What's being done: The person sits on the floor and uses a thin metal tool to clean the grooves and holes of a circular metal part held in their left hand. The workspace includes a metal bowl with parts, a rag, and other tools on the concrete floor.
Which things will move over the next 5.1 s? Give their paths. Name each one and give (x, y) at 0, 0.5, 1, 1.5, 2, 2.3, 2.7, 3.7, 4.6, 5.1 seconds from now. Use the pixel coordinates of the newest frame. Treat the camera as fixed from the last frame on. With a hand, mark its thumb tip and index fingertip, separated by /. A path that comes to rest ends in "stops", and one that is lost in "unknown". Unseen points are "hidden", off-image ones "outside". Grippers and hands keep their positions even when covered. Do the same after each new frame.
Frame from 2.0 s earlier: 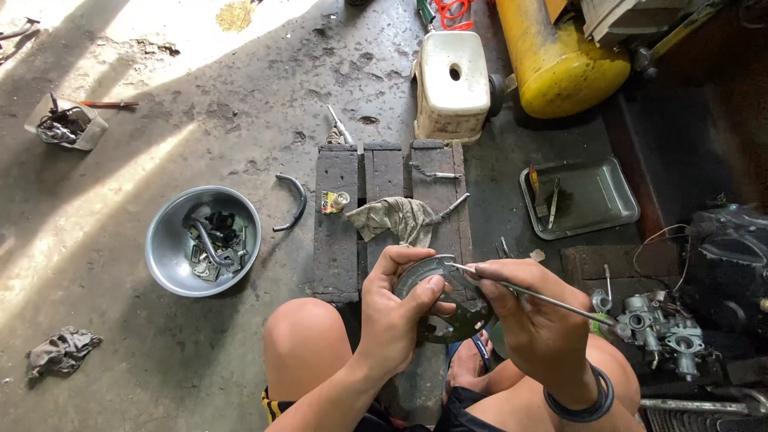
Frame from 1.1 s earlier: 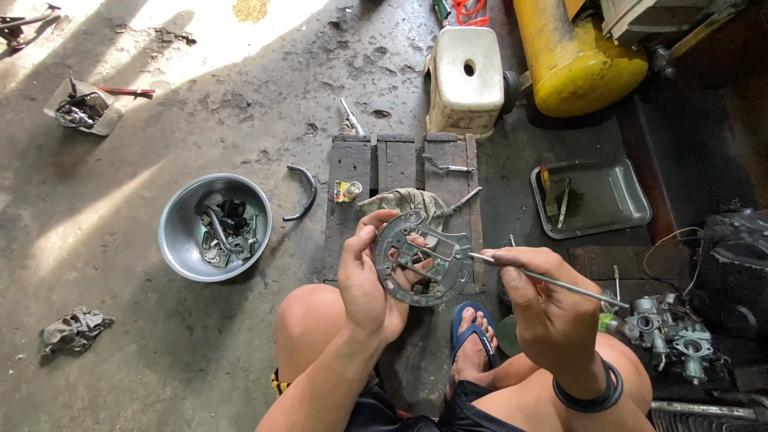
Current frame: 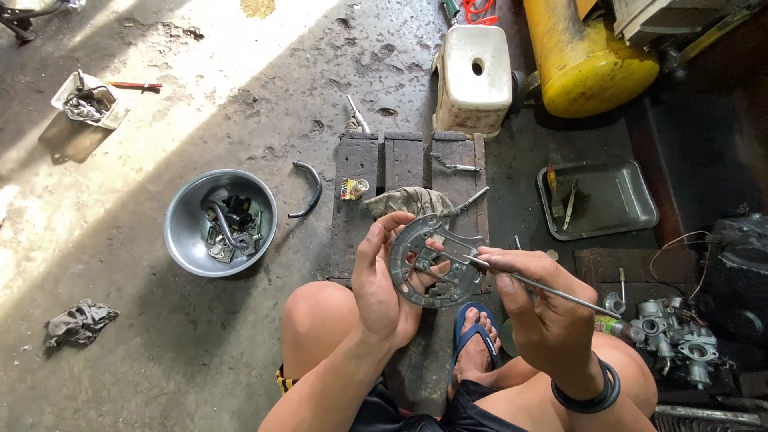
round gray slotted metal plate: (434, 262) (446, 273) (445, 274) (448, 276) (451, 277) (453, 279) (452, 281) (450, 275) stops
thin metal rod tool: (542, 286) (527, 311) (502, 306) (504, 310) (501, 308) (506, 304) (502, 306) (501, 314) stops
left hand: (381, 226)/(410, 222) (427, 239)/(424, 227) (422, 237)/(427, 228) (427, 239)/(431, 233) (430, 239)/(434, 233) (432, 238)/(437, 234) (431, 239)/(437, 234) (428, 239)/(432, 233) (427, 237)/(431, 232) (420, 235)/(426, 229)
right hand: (503, 273)/(488, 260) (477, 290)/(482, 291) (461, 286)/(459, 285) (465, 292)/(463, 289) (464, 291)/(457, 289) (468, 290)/(463, 288) (466, 292)/(462, 293) (464, 292)/(460, 289) (460, 296)/(458, 300) (457, 300)/(458, 303)

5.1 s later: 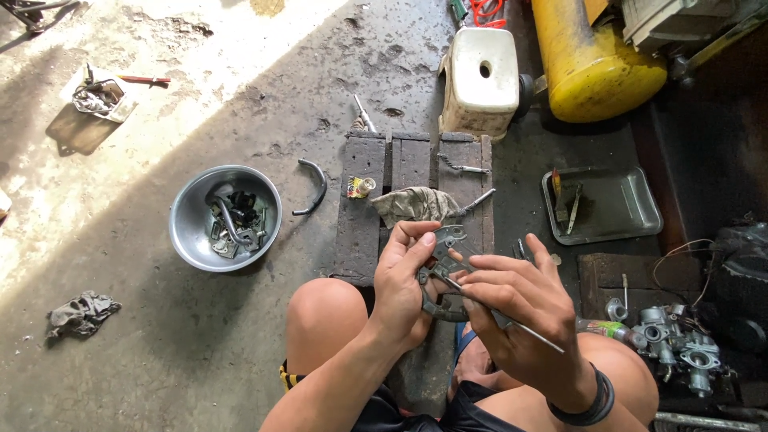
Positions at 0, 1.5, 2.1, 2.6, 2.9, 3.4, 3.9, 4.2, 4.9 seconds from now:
thin metal rod tool: (504, 316) (507, 321) (545, 313) (513, 310) (510, 315) (522, 315) (523, 312) (519, 317) (513, 322)
left hand: (428, 235)/(434, 229) (420, 237)/(425, 231) (418, 236)/(417, 221) (408, 241)/(423, 221) (413, 243)/(424, 223) (425, 252)/(432, 230) stops
right hand: (466, 299)/(467, 302) (469, 302)/(467, 309) (499, 295)/(503, 295) (475, 290)/(474, 287) (470, 294)/(470, 292) (481, 298)/(480, 294) (482, 296)/(479, 290) (479, 298)/(474, 293) (474, 299)/(472, 296)

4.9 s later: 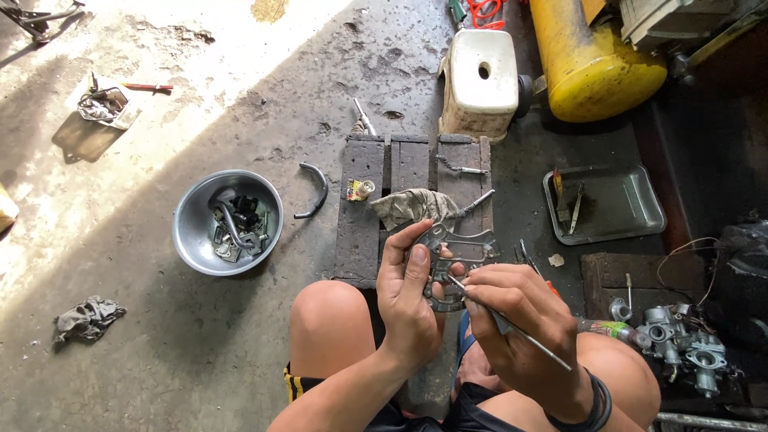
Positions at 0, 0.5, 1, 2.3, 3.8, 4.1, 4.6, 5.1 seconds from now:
thin metal rod tool: (509, 322) (512, 326) (515, 325) (512, 322) (524, 316) stops

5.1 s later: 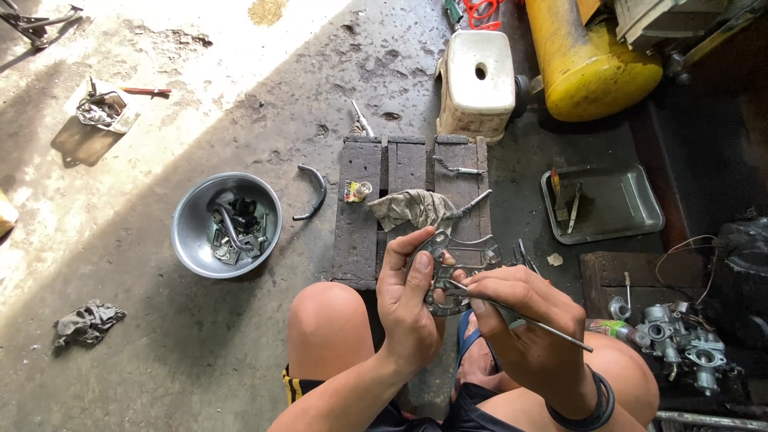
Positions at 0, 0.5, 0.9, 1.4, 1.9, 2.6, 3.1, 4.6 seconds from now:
thin metal rod tool: (520, 316) (519, 315) (522, 315) (526, 315) (524, 314) (528, 316) (529, 313) (529, 290)
left hand: (423, 257)/(429, 236) (424, 256)/(430, 235) (425, 256)/(431, 235) (421, 255)/(429, 236) (423, 257)/(427, 236) (425, 259)/(430, 239) (425, 259)/(429, 239) (415, 246)/(445, 222)
right hand: (476, 296)/(470, 293) (474, 297)/(467, 290) (479, 295)/(470, 293) (483, 298)/(476, 294) (481, 294)/(476, 289) (487, 297)/(479, 291) (487, 294)/(481, 288) (487, 281)/(478, 274)

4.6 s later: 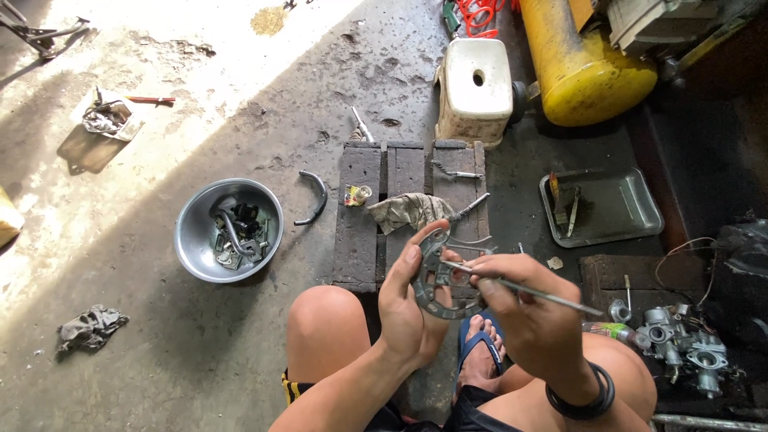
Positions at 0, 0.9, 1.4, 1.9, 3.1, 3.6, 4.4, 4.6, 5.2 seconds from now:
round gray slotted metal plate: (455, 274) (433, 248) (423, 249) stops
thin metal rod tool: (523, 288) (502, 300) (488, 309) (488, 309) (492, 307) (490, 307) stops
left hand: (412, 247)/(442, 224) (398, 238)/(410, 213) (389, 248)/(397, 242) (392, 253)/(398, 250) stops
right hand: (482, 280)/(473, 273) (463, 281)/(462, 280) (451, 286)/(451, 283) (450, 289)/(448, 288) (454, 287)/(452, 281) (453, 286)/(452, 281) (448, 292)/(444, 295) (446, 293)/(443, 294) (450, 292)/(446, 288)

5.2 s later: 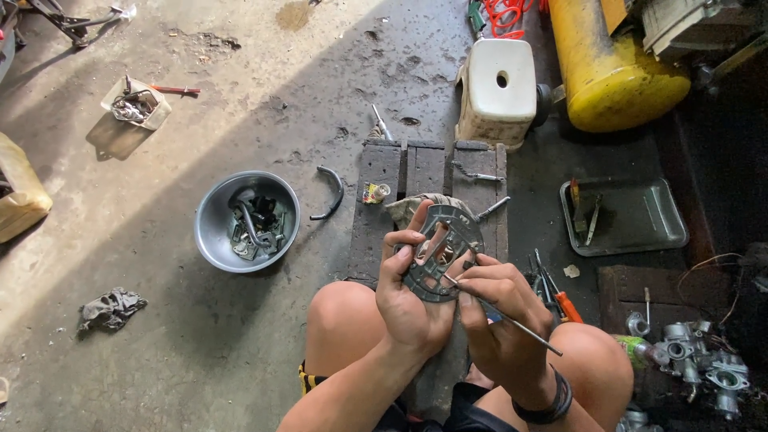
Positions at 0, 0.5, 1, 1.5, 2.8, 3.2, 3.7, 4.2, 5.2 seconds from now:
right hand: (465, 292)/(462, 288) (477, 291)/(473, 289) (473, 300)/(466, 300) (473, 303)/(466, 304) (465, 298)/(463, 294) (465, 292)/(460, 287) (463, 295)/(456, 291) (464, 296)/(456, 295) (476, 297)/(467, 299)

